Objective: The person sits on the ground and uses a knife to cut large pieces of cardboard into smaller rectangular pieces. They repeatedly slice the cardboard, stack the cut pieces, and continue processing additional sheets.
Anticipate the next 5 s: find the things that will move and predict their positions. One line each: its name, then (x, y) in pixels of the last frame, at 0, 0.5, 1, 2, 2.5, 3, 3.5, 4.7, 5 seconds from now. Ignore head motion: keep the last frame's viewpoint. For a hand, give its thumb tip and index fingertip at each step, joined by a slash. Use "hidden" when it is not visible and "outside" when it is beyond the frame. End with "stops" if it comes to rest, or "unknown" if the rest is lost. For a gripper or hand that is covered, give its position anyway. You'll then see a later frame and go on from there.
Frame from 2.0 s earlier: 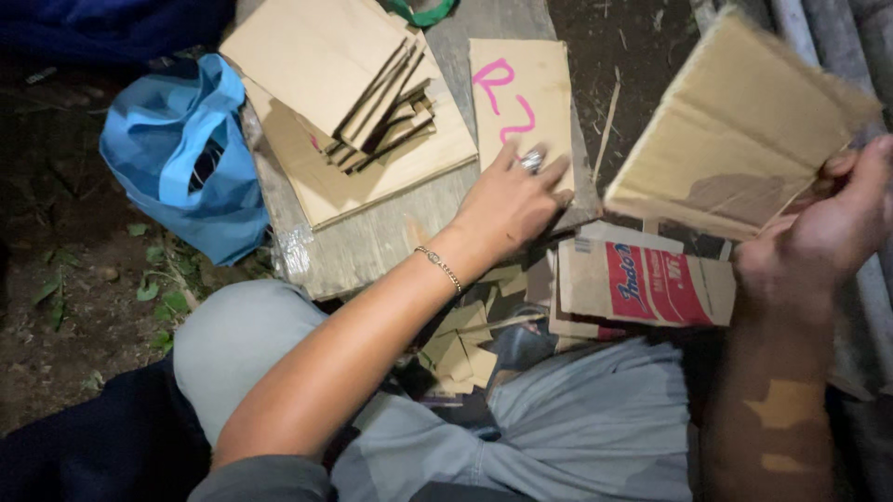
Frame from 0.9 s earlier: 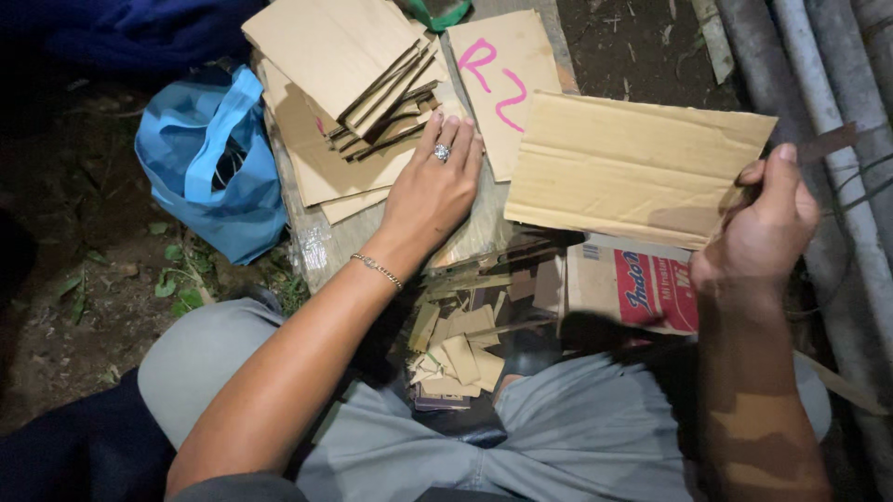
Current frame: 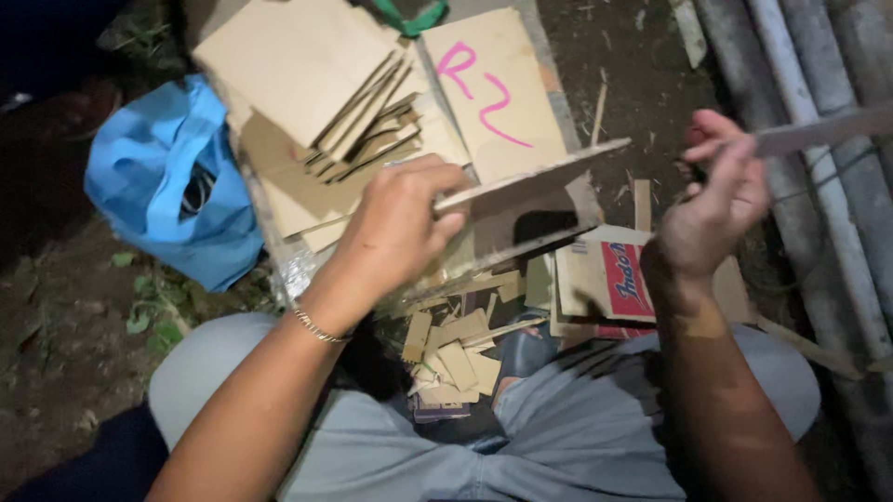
plain brown cardboard sheet: (530, 202) (490, 193) (518, 224) (536, 158) (522, 163) (516, 168) (502, 161) (500, 174) (542, 162)
long-bladed knife: (802, 137) (647, 85) (673, 59) (674, 96) (575, 131) (554, 126) (533, 115) (525, 112) (519, 114)
left hand: (459, 219)/(464, 192) (410, 194)/(409, 155) (472, 230)/(472, 227) (452, 163)/(453, 139) (435, 164)/(452, 143) (446, 176)/(460, 141) (412, 204)/(408, 187) (436, 204)/(432, 147) (491, 173)/(482, 151)
right hand: (743, 142)/(693, 146) (600, 129)/(579, 141) (641, 96)/(630, 125) (642, 116)/(623, 137) (561, 166)/(557, 200) (528, 174)/(539, 190) (519, 169)/(534, 181) (513, 168)/(526, 182) (508, 168)/(522, 179)

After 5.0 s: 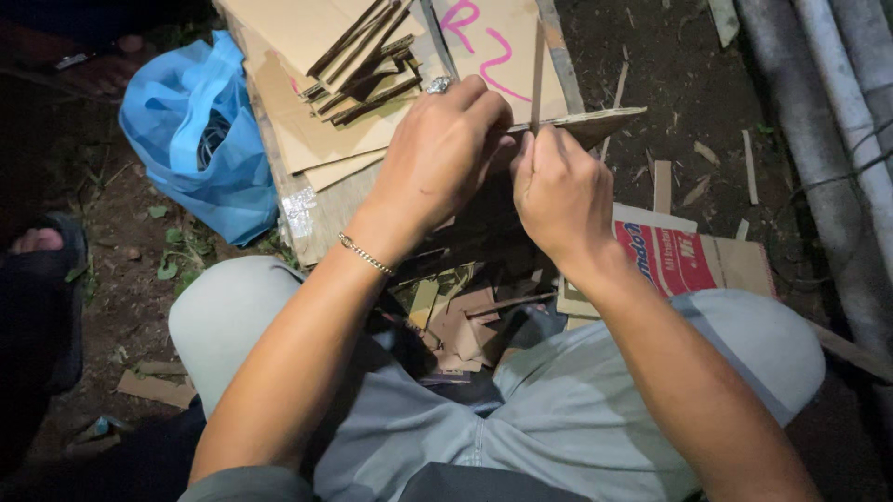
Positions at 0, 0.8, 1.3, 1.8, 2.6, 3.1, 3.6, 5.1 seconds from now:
plain brown cardboard sheet: (558, 130) (540, 141) (536, 142) (539, 166) (535, 155) (531, 149) (525, 164) (565, 173)
long-bladed knife: (537, 84) (523, 147) (525, 153) (521, 168) (517, 160) (510, 125) (517, 175) hidden
left hand: (507, 139)/(500, 116) (502, 130)/(495, 110) (468, 143)/(476, 125) (479, 150)/(484, 132) (482, 160)/(487, 141) (490, 159)/(484, 150) (475, 160)/(477, 148) (536, 149)/(536, 144)
right hand: (523, 138)/(537, 151) (512, 186)/(524, 197) (522, 201)/(538, 216) (515, 209)/(529, 220) (517, 196)/(530, 212) (510, 168)/(525, 183) (519, 205)/(536, 219) (542, 209)/(558, 233)

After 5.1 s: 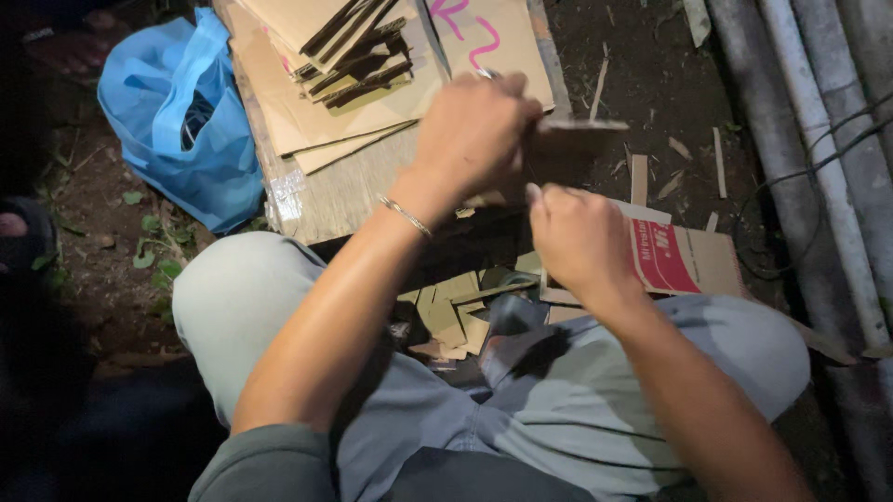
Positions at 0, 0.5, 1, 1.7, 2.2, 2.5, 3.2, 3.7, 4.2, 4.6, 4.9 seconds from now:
plain brown cardboard sheet: (555, 151) (568, 137) (561, 104) (562, 109) (596, 123) (586, 141) (594, 120) (589, 129) (584, 128) (586, 126) (579, 126)
long-bladed knife: hidden (508, 88) (510, 112) (514, 144) (551, 169) (552, 173) (540, 173) (533, 173) (548, 169) (539, 175) (532, 179)
left hand: (527, 127)/(526, 122) (539, 143)/(533, 130) (536, 100)/(513, 90) (539, 91)/(523, 81) (565, 125)/(546, 98) (554, 118)/(555, 112) (550, 106)/(551, 98) (558, 114)/(546, 96) (542, 120)/(535, 114) (536, 123)/(541, 109) (532, 116)/(539, 102)
right hand: (533, 188)/(548, 212) (514, 175)/(525, 185) (513, 139)/(520, 155) (507, 169)/(516, 185) (545, 192)/(560, 209) (547, 187)/(562, 213) (541, 175)/(541, 177) (527, 196)/(539, 215) (544, 185)/(561, 213) (535, 178)/(552, 186) (534, 178)/(541, 187)

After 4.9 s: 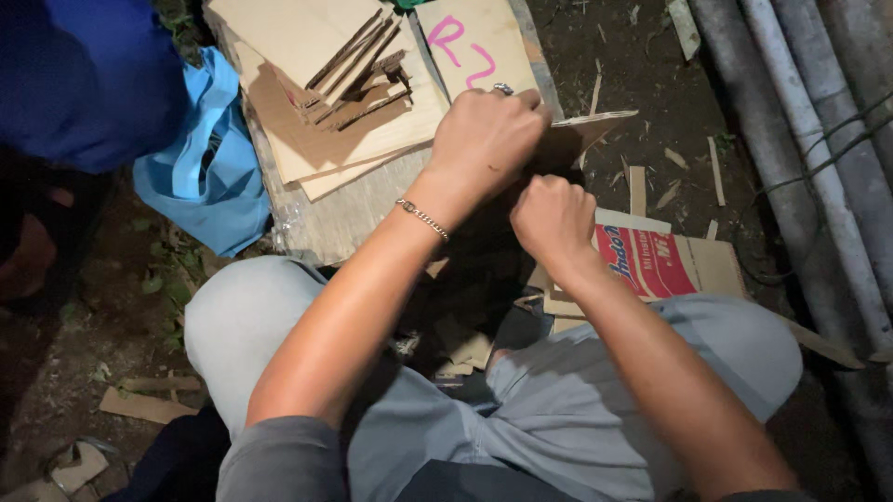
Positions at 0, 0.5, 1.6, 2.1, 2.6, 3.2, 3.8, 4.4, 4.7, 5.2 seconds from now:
plain brown cardboard sheet: (569, 139) (564, 147) (568, 143) (568, 138) (580, 139) (581, 134) (528, 128) (509, 180) (474, 161) (482, 148)
cut half of brown cardboard: hidden hidden hidden hidden hidden hidden hidden (638, 65) (560, 183) (547, 160)
long-bladed knife: (527, 190) (519, 196) (536, 184) hidden hidden (529, 193) (534, 211) (736, 60) (595, 114) (617, 83)
left hand: (524, 130)/(530, 118) (526, 124)/(526, 122) (524, 138)/(516, 140) (518, 146)/(518, 136) (533, 143)/(526, 143) (534, 140)/(523, 133) (505, 123)/(492, 70) (494, 149)/(495, 91) (481, 112)/(502, 113) (545, 183)/(549, 155)
right hand: (529, 189)/(536, 197) (513, 215)/(533, 235) (531, 197)/(549, 213) (522, 189)/(532, 192) (531, 191)/(547, 208) (523, 209)/(538, 229) (531, 229)/(539, 241) (699, 96)/(661, 126) (624, 145)/(632, 175) (600, 126)/(590, 148)

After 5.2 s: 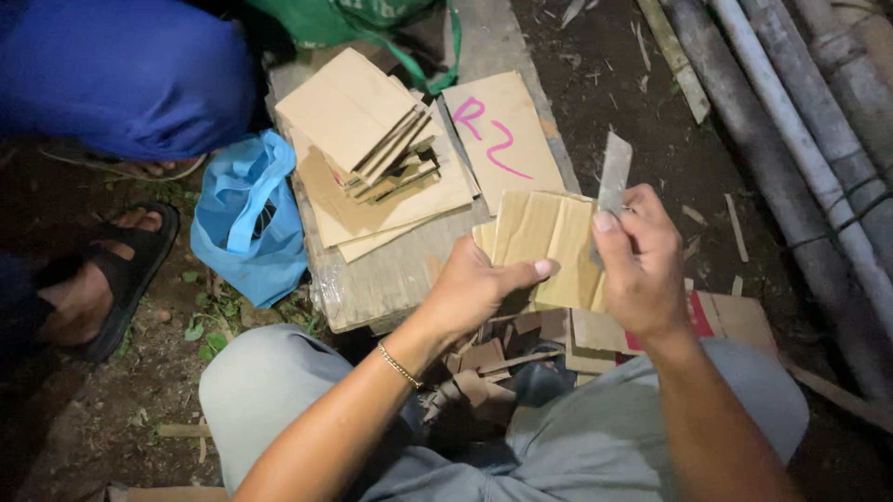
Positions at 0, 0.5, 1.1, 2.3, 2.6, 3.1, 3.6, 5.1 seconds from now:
plain brown cardboard sheet: (486, 244) (522, 330) (559, 276) (348, 126) (340, 120) stops
cut half of brown cardboard: (550, 248) (537, 279) hidden hidden hidden hidden hidden hidden
cardboard marked with pink R2: (502, 137) (502, 137) (502, 137) (502, 137) (502, 137) (519, 207) (563, 199) (534, 205)
long-bladed knife: (613, 181) (606, 191) (717, 161) (711, 188) (700, 195) (693, 188) (823, 199) (545, 155)
left hand: (549, 271)/(553, 242) (542, 296)/(564, 269) (552, 288)/(570, 253) (460, 194)/(398, 104) (505, 208)/(511, 151) (550, 297)/(555, 246) (482, 231)/(476, 211) (464, 221)/(461, 177)
right hand: (598, 221)/(591, 237) (569, 222)/(561, 216) (678, 188)/(636, 202) (696, 202)/(658, 231) (686, 209)/(651, 236) (674, 211)/(638, 241) (805, 197)/(763, 209) (536, 199)/(551, 212)

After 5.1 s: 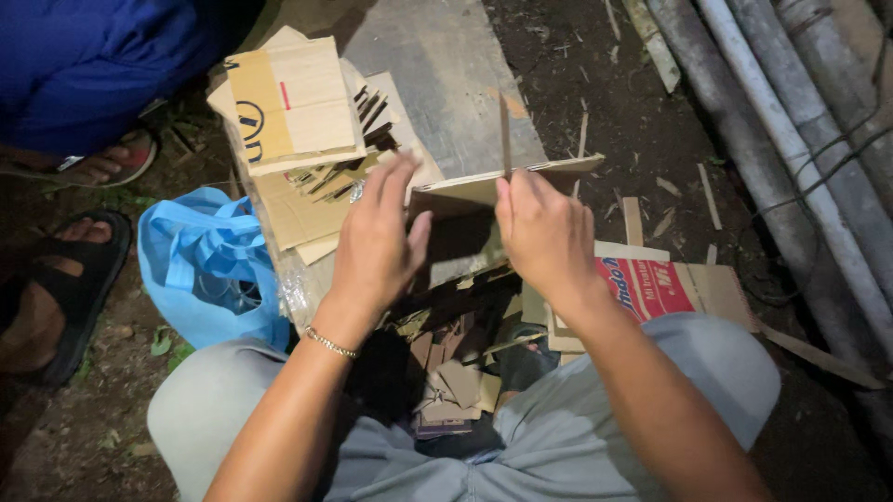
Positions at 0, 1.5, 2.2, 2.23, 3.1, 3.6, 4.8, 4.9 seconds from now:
cardboard marked with pink R2: (495, 192) (501, 189) (506, 182) (507, 182) (517, 186) (509, 197) stops
long-bladed knife: (505, 139) (496, 169) (510, 141) (511, 141) (505, 203) (500, 215) (495, 221) (495, 220)
left hand: (425, 213)/(417, 167) (471, 187)/(471, 170) (481, 188)/(473, 179) (480, 186)/(474, 179) (482, 175)/(473, 166) (486, 182)/(483, 175) (491, 172)/(485, 155) (493, 178)/(485, 160)
right hand: (499, 186)/(517, 198) (501, 205)/(516, 222) (504, 190)/(511, 191) (504, 189)/(511, 192) (503, 230)/(513, 240) (499, 235)/(517, 251) (489, 237)/(502, 249) (490, 241)/(504, 254)

